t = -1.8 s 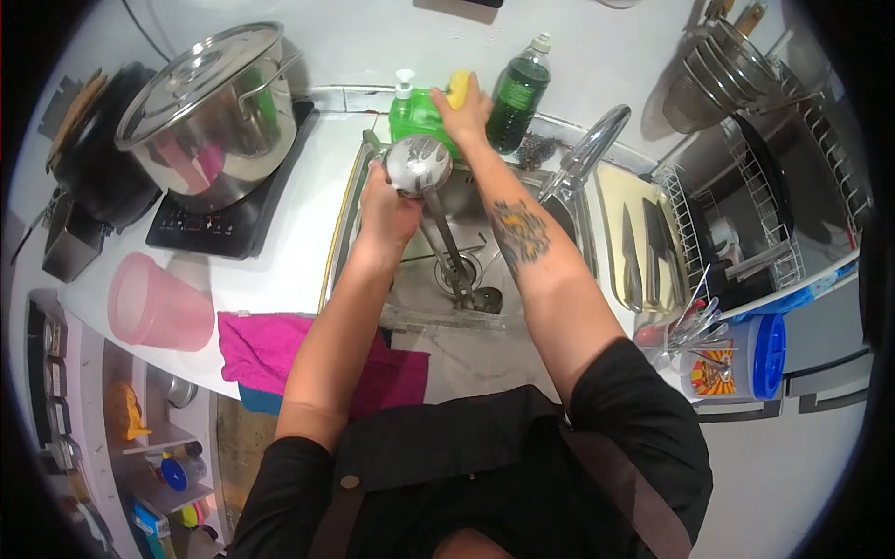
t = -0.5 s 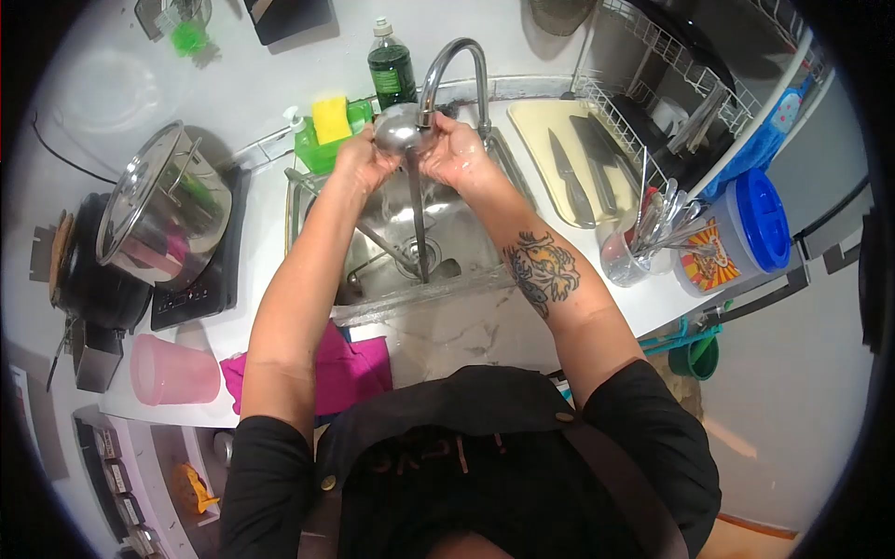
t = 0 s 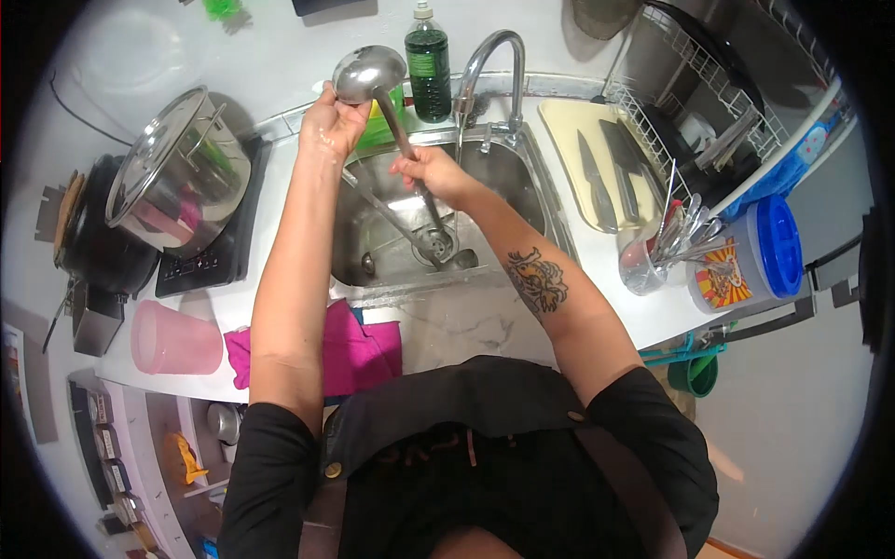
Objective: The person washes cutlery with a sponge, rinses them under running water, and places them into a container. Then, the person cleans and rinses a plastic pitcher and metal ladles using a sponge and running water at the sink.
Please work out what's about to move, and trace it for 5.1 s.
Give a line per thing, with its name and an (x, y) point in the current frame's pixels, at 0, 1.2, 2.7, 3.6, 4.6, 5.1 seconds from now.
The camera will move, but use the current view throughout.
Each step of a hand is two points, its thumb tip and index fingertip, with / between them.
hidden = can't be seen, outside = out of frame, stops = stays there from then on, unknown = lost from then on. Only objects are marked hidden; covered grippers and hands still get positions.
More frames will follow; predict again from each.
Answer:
large steel ladle: (399, 134) (525, 164) (508, 190) (504, 197) (506, 196) (517, 202)
left hand: (325, 84)/(345, 73) (479, 183)/(483, 171) (495, 210)/(484, 193) (481, 217)/(480, 207) (485, 211)/(479, 205) (477, 191)/(479, 195)
right hand: (395, 165)/(391, 174) (550, 155)/(549, 150) (541, 178)/(525, 176) (537, 188)/(522, 185) (538, 187)/(526, 184) (549, 194)/(539, 189)

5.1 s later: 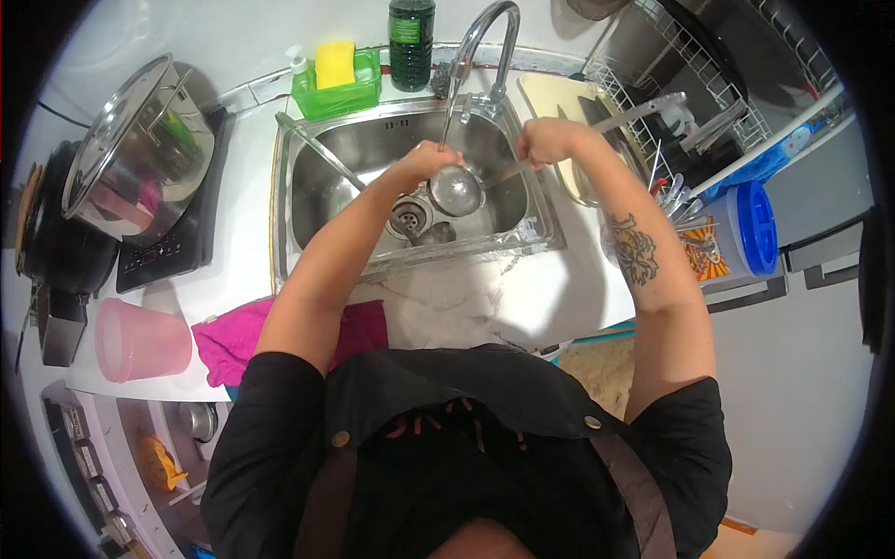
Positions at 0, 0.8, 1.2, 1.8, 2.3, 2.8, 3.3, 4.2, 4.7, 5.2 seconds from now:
large steel ladle: (503, 173) (457, 194) (464, 190) (481, 174) (478, 174) (480, 177) (477, 185) (477, 187) (469, 188) (487, 170)
left hand: (461, 162)/(461, 166) (401, 129)/(431, 155) (416, 118)/(434, 140) (456, 123)/(440, 119) (442, 123)/(442, 117) (433, 149)/(435, 123) (439, 151)/(438, 143) (433, 163)/(426, 157) (414, 141)/(412, 144) (370, 120)/(398, 150)
right hand: (539, 167)/(528, 162) (492, 195)/(499, 204) (497, 198)/(500, 221) (493, 182)/(489, 202) (491, 189)/(488, 207) (495, 190)/(492, 207) (494, 195)/(487, 211) (496, 196)/(487, 211) (493, 203)/(486, 217) (507, 184)/(494, 208)

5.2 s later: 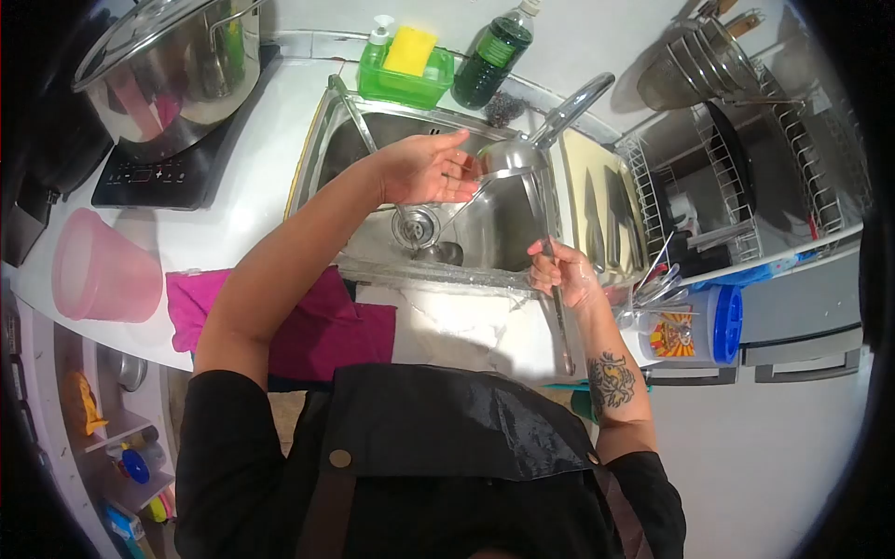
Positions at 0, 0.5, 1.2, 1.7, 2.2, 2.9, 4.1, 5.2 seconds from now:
large steel ladle: (541, 217) (549, 215) (568, 218) (559, 211) (542, 229) (530, 258) (594, 242) (593, 232)
left hand: (465, 130)/(475, 169) (483, 156)/(494, 161) (513, 162)/(527, 151) (506, 156)/(517, 144) (506, 159)/(522, 137) (489, 182)/(501, 178) (539, 129)/(546, 161) (535, 151)/(543, 161)
right hand: (555, 235)/(536, 252) (567, 243)/(547, 258) (581, 237)/(567, 250) (574, 226)/(558, 239) (554, 243)/(533, 254) (542, 277)/(529, 277) (579, 295)/(582, 274) (589, 275)/(587, 260)

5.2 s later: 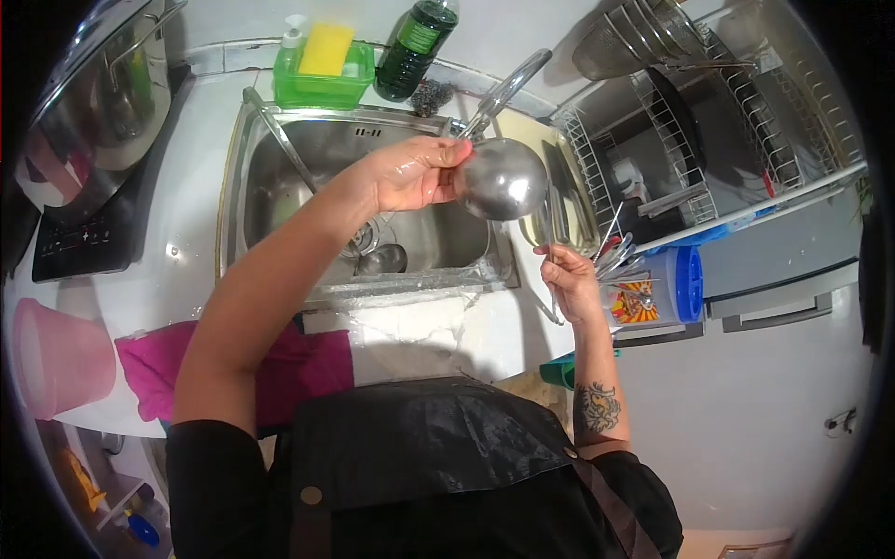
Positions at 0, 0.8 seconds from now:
large steel ladle: (543, 224) (485, 206)
left hand: (471, 148)/(481, 156) (451, 129)/(456, 146)
right hand: (542, 266)/(538, 249) (502, 242)/(501, 232)

